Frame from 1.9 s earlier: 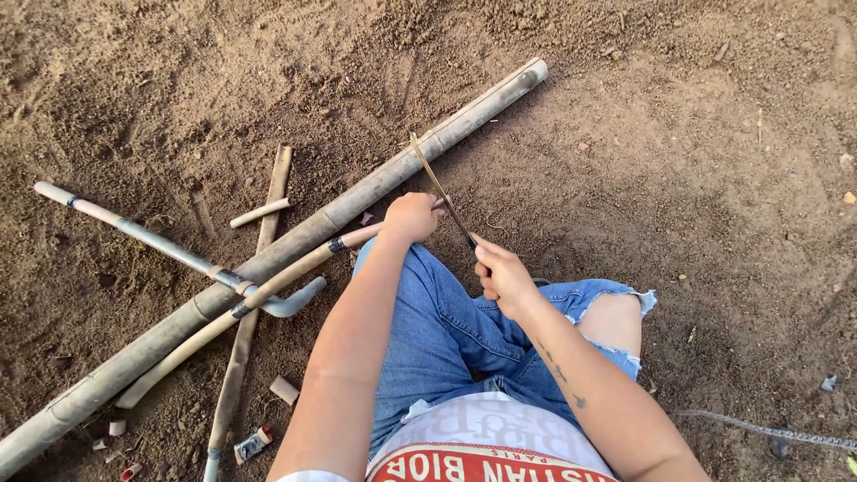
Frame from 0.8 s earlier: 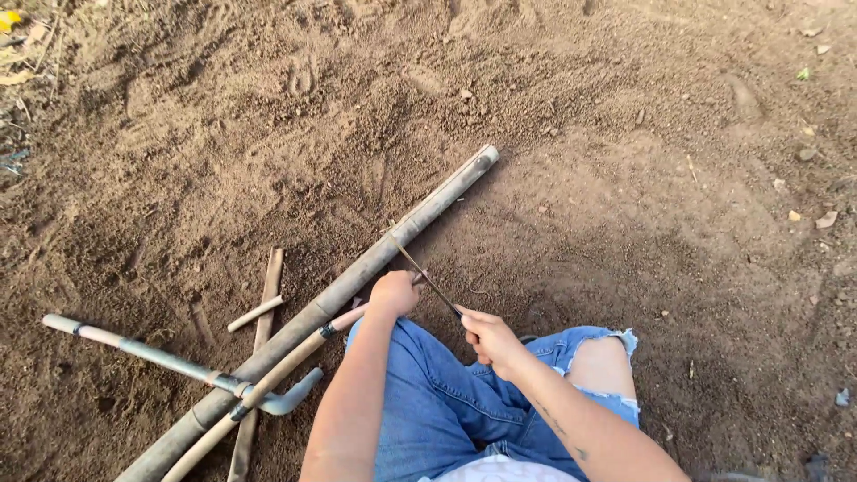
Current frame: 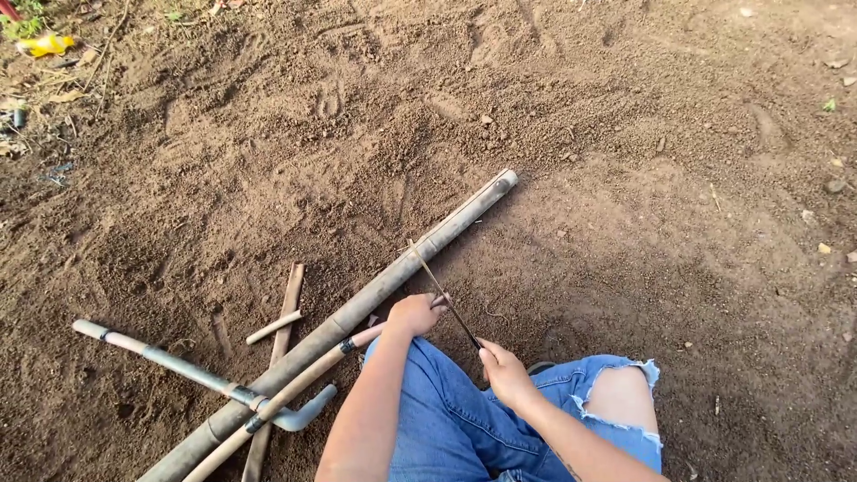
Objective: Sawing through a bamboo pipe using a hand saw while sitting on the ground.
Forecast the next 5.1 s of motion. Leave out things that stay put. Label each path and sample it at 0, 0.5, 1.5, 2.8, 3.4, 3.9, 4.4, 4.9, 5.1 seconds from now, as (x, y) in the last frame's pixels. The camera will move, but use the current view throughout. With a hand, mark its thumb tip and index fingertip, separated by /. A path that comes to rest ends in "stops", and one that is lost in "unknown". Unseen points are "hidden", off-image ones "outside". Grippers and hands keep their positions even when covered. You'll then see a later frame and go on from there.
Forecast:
right hand: (485, 353)/(477, 342) (482, 345)/(471, 310) (501, 373)/(486, 330) (501, 356)/(485, 326) (500, 357)/(483, 327) (508, 377)/(490, 343) (513, 370)/(492, 338) (501, 363)/(483, 334) (504, 367)/(485, 336)

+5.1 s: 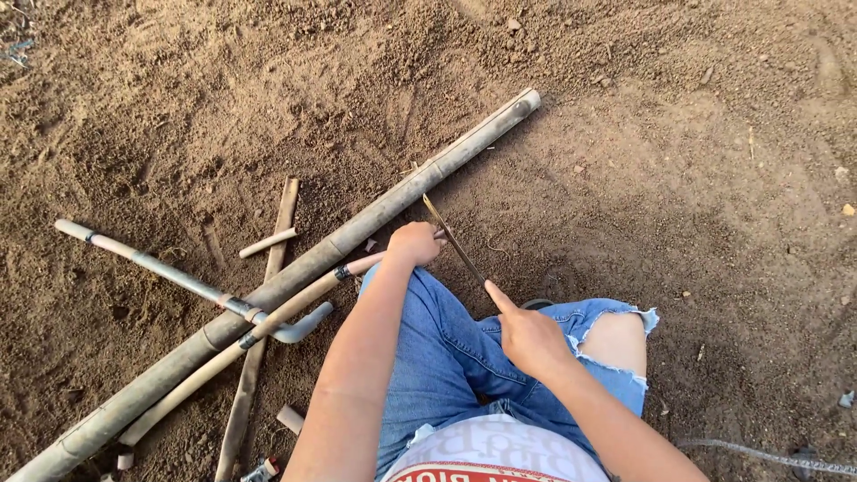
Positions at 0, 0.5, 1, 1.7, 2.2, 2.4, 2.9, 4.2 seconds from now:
hand saw blade: (457, 245) (458, 250) (459, 249) (449, 233) (448, 233) (445, 232) (461, 252) (441, 225)
right hand: (510, 316)/(493, 283) (508, 315)/(493, 284) (513, 316)/(496, 285) (493, 296)/(479, 265) (493, 292)/(479, 263) (487, 283)/(474, 256) (506, 326)/(496, 285) (489, 277)/(476, 251)

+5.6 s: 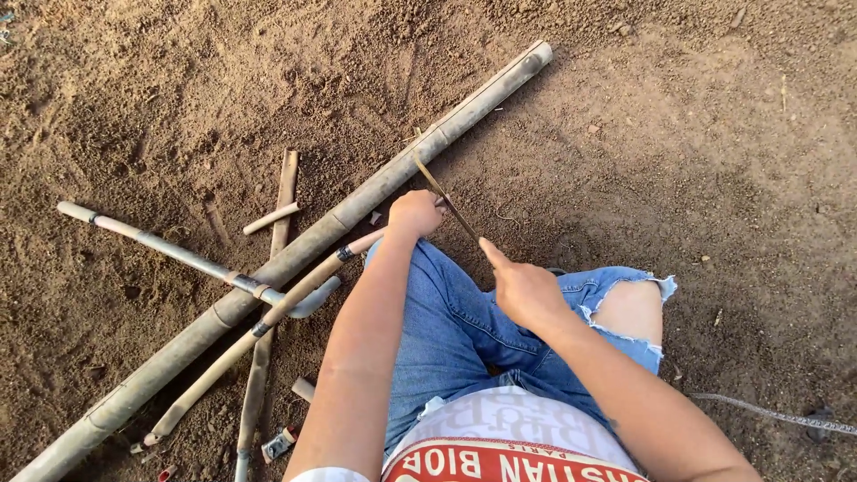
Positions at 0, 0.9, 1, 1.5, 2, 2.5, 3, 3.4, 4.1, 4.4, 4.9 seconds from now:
hand saw blade: (450, 205) (447, 195) (446, 193) (461, 220) (461, 219) (461, 215) (449, 187) (456, 210) (451, 210) (445, 201) (441, 192)
right hand: (503, 270)/(489, 240) (496, 257)/(482, 226) (490, 253)/(476, 222) (511, 291)/(497, 258) (509, 295)/(496, 260) (512, 288)/(500, 252) (494, 243)/(480, 214) (513, 280)/(499, 250) (504, 273)/(489, 243) (494, 266)/(481, 237) (488, 255)/(473, 226)

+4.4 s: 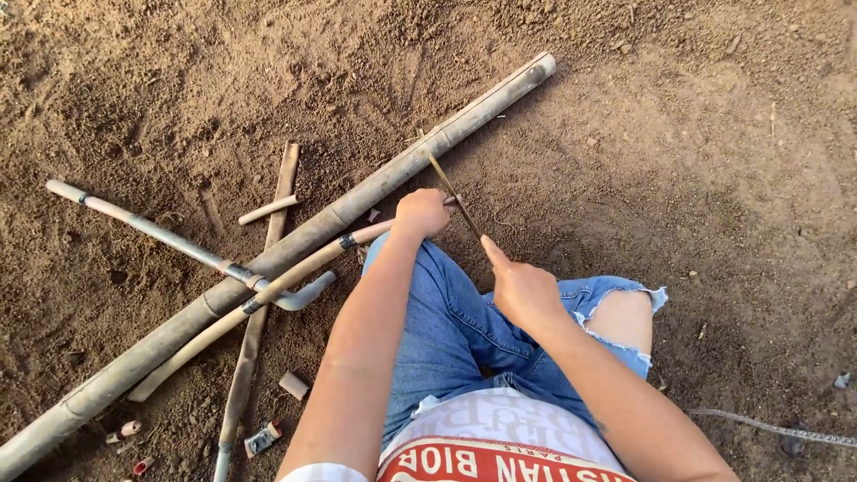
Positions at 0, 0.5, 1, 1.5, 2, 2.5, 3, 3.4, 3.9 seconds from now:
hand saw blade: (457, 201) (452, 192) (453, 194) (459, 202) (463, 208) (469, 217) (469, 215) (459, 199) (456, 196)
right hand: (502, 269)/(489, 239) (495, 257)/(482, 228) (497, 255)/(484, 225) (506, 263)/(492, 232) (512, 274)/(499, 243) (519, 288)/(504, 254) (516, 287)/(503, 255) (503, 263)/(492, 232) (497, 254)/(483, 221)

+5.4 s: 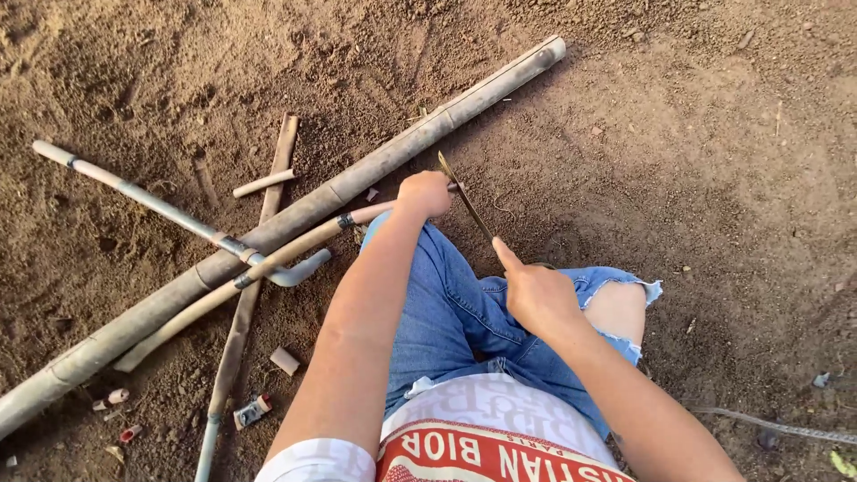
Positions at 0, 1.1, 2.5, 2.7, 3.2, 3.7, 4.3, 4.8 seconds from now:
right hand: (517, 273)/(503, 240) (510, 256)/(497, 224) (493, 284)/(493, 245) (490, 288)/(492, 240) (490, 287)/(494, 239) (491, 288)/(495, 239) (491, 291)/(497, 240) (505, 274)/(497, 234)

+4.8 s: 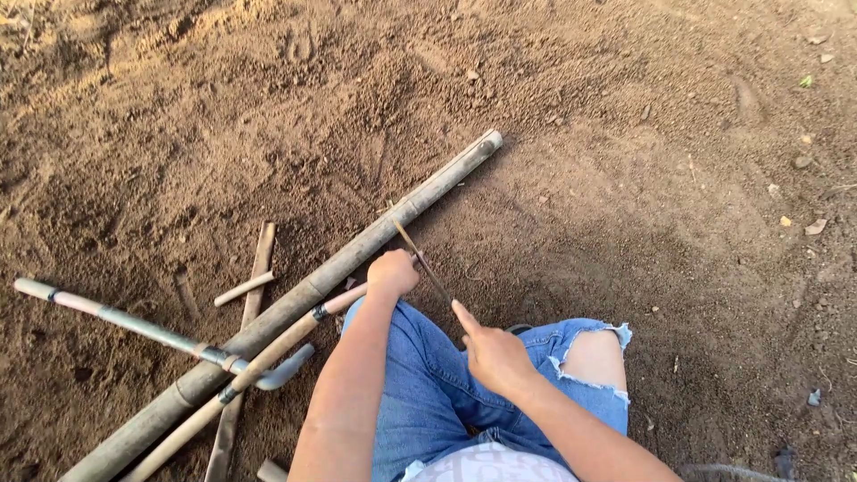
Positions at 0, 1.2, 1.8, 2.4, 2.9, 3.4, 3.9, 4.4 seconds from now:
right hand: (471, 336)/(458, 300) (470, 308)/(455, 279) (463, 311)/(444, 281) (460, 314)/(441, 283) (467, 323)/(443, 288) (468, 326)/(445, 290) (469, 332)/(453, 300) (470, 320)/(455, 295)

